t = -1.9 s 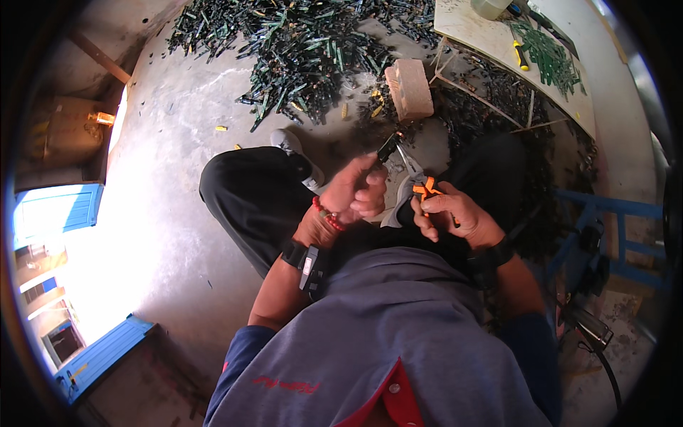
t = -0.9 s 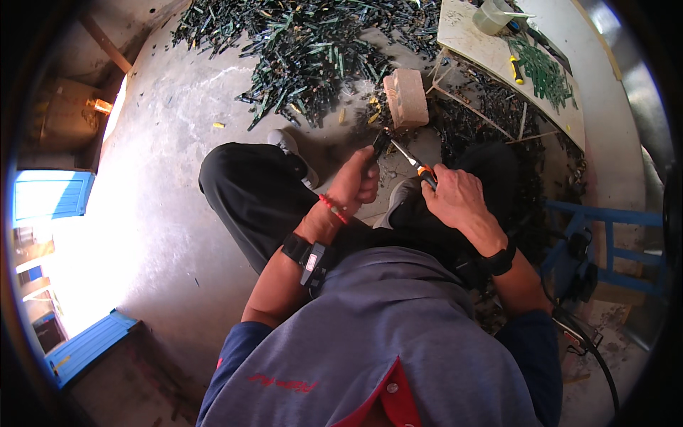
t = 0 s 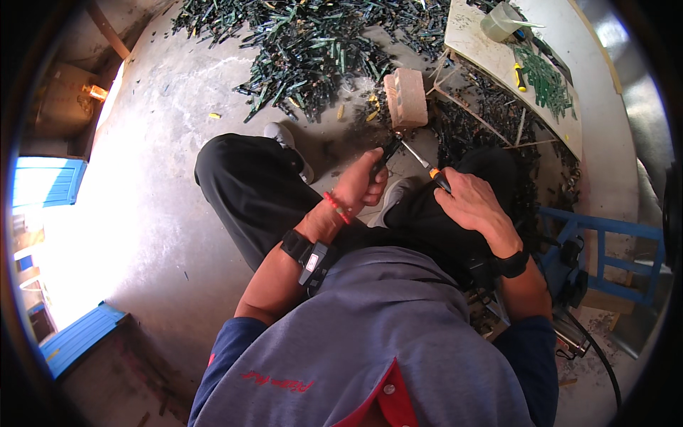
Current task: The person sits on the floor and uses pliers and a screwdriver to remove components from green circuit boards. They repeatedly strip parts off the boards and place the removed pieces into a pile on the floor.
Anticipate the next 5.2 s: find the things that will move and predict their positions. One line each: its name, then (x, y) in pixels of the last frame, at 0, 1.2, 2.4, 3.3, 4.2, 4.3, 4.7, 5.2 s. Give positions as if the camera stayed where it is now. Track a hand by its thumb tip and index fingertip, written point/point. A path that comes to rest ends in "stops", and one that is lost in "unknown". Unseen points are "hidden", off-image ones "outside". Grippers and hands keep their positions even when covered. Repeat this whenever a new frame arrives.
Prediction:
orange and black long-nose pliers: (433, 172) (418, 168) (407, 183) (404, 182) (400, 183) (407, 182) (418, 167) (422, 167)
narrow black circuit board strip: (387, 153) (387, 148) (381, 158) (378, 152) (378, 152) (379, 152) (376, 154) (374, 148)
right hand: (441, 190)/(452, 186) (425, 184)/(436, 188) (409, 203)/(413, 212) (401, 196)/(400, 204) (406, 198)/(396, 207) (407, 198)/(401, 204) (424, 189)/(426, 178) (425, 190)/(421, 183)

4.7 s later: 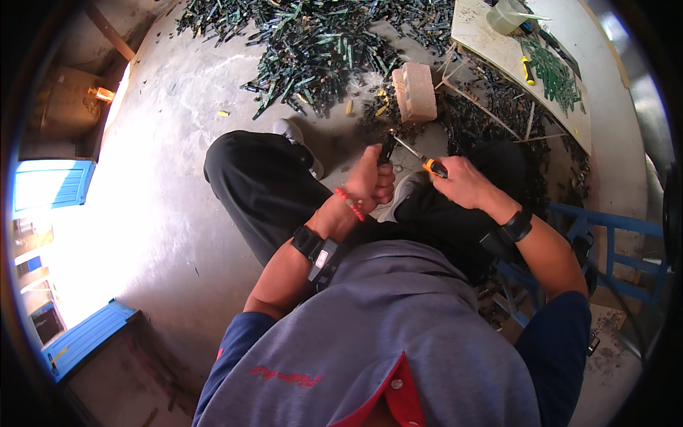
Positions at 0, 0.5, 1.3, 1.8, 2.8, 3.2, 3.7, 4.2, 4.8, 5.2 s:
orange and black long-nose pliers: (428, 163) (432, 163) (433, 158) (424, 158) (429, 159) (447, 170) (432, 188) (446, 164) (458, 142) (474, 138)
narrow black circuit board strip: (386, 149) (384, 144) (386, 148) (387, 147) (386, 152) (393, 160) (376, 140) (387, 143) (391, 144) (393, 145)
left hand: (378, 143)/(374, 172) (379, 138)/(374, 169) (379, 142)/(379, 171) (378, 143)/(380, 173) (376, 148)/(373, 179) (383, 150)/(377, 189) (368, 132)/(363, 167) (381, 137)/(375, 171) (381, 139)/(379, 173) (385, 141)/(383, 170)
right hand: (435, 186)/(436, 174) (436, 186)/(431, 179) (450, 173)/(452, 162) (444, 173)/(445, 165) (446, 173)/(452, 166) (460, 192)/(459, 194) (441, 215)/(427, 216) (451, 182)/(453, 172) (451, 156)/(452, 162) (465, 158)/(468, 159)

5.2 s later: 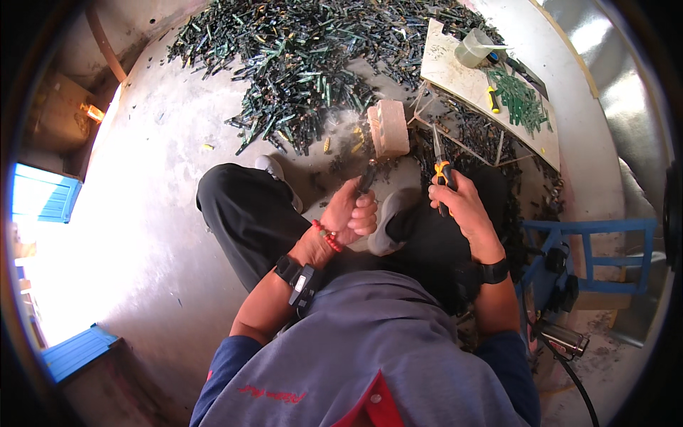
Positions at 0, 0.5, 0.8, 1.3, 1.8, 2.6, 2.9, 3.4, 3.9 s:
orange and black long-nose pliers: (441, 168) (395, 197) (391, 197) (384, 197) (376, 198) (400, 179) (392, 194) (383, 196) (381, 196)
narrow black circuit board strip: (366, 179) (359, 178) (359, 179) (357, 180) (355, 174) (344, 174) (355, 176) stops
left hand: (359, 176)/(357, 203) (351, 174)/(355, 201) (348, 173)/(356, 201) (348, 173)/(353, 203) (347, 171)/(359, 203) (333, 169)/(342, 199) (343, 171)/(349, 202) stops
right hand: (433, 186)/(437, 187) (400, 222)/(404, 204) (394, 220)/(400, 201) (387, 220)/(395, 199) (381, 224)/(388, 210) (402, 197)/(406, 184) (396, 216)/(395, 199) (388, 219)/(393, 196) (383, 220)/(391, 200)

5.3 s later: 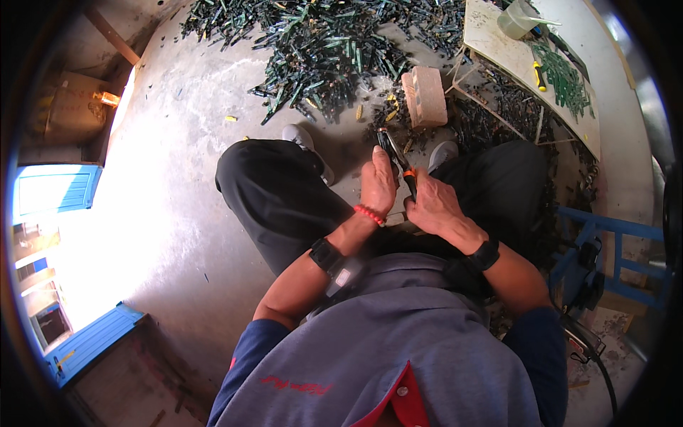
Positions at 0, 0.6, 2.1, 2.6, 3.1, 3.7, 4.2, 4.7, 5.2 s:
orange and black long-nose pliers: (408, 172) (439, 163) (415, 172) (414, 172) (423, 168) (410, 172) (406, 171) (414, 167) (406, 171)
right hand: (411, 199)/(420, 182) (443, 187)/(444, 169) (420, 198)/(428, 182) (419, 194)/(426, 179) (430, 188)/(433, 166) (411, 200)/(422, 186) (409, 197)/(418, 185) (422, 186)/(429, 169) (406, 198)/(416, 190)

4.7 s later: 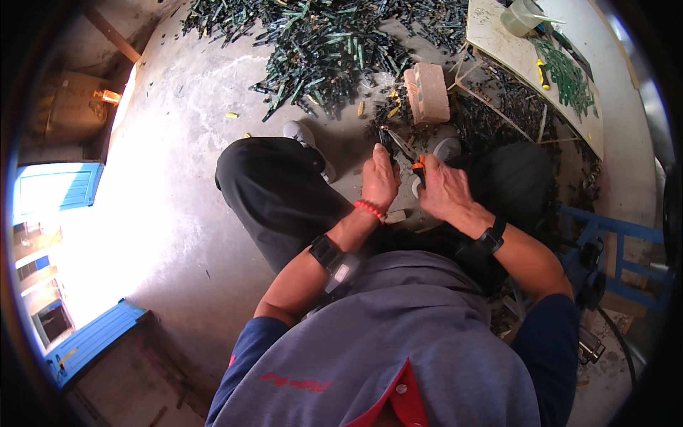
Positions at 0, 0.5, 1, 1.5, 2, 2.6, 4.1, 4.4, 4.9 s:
orange and black long-nose pliers: (416, 164) (408, 169) (408, 168) (426, 158) (421, 176) (425, 179) (429, 181) (428, 182) (428, 174)
narrow black circuit board strip: (385, 145) (389, 144) (389, 144) (386, 152) (392, 152) (397, 153) (402, 156) (399, 157) (388, 151)
left hand: (374, 142)/(392, 174) (378, 141)/(395, 176) (381, 143)/(393, 175) (378, 148)/(385, 179) (381, 145)/(380, 178) (386, 146)/(389, 179) (393, 150)/(393, 182) (389, 150)/(393, 184) (380, 148)/(379, 177)
right hand: (423, 184)/(430, 167) (408, 196)/(417, 188) (408, 198)/(412, 192) (436, 170)/(441, 157) (424, 203)/(420, 196) (438, 205)/(416, 203) (447, 178)/(417, 203) (443, 179)/(422, 203) (427, 189)/(425, 191)

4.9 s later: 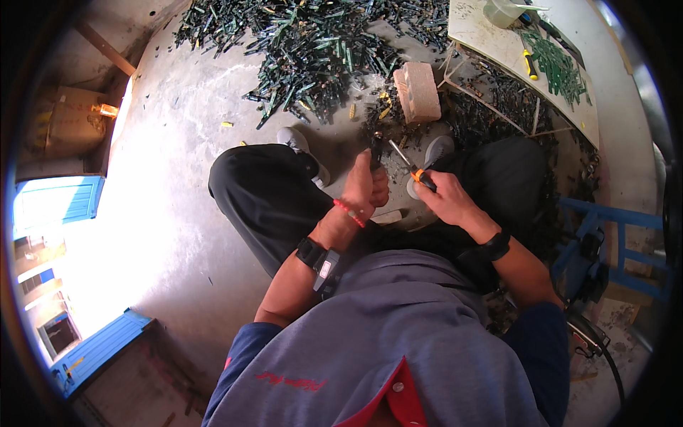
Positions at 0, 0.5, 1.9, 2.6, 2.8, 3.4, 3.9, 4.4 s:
orange and black long-nose pliers: (417, 173) (415, 178) (421, 171) (415, 166) (412, 160) (424, 164) (420, 162) (416, 160)
right hand: (417, 188)/(415, 191) (424, 196)/(403, 198) (426, 188)/(429, 167) (422, 183)/(430, 155) (419, 176)/(427, 150) (430, 180)/(440, 152) (428, 180)/(437, 150) (427, 173)/(434, 146)

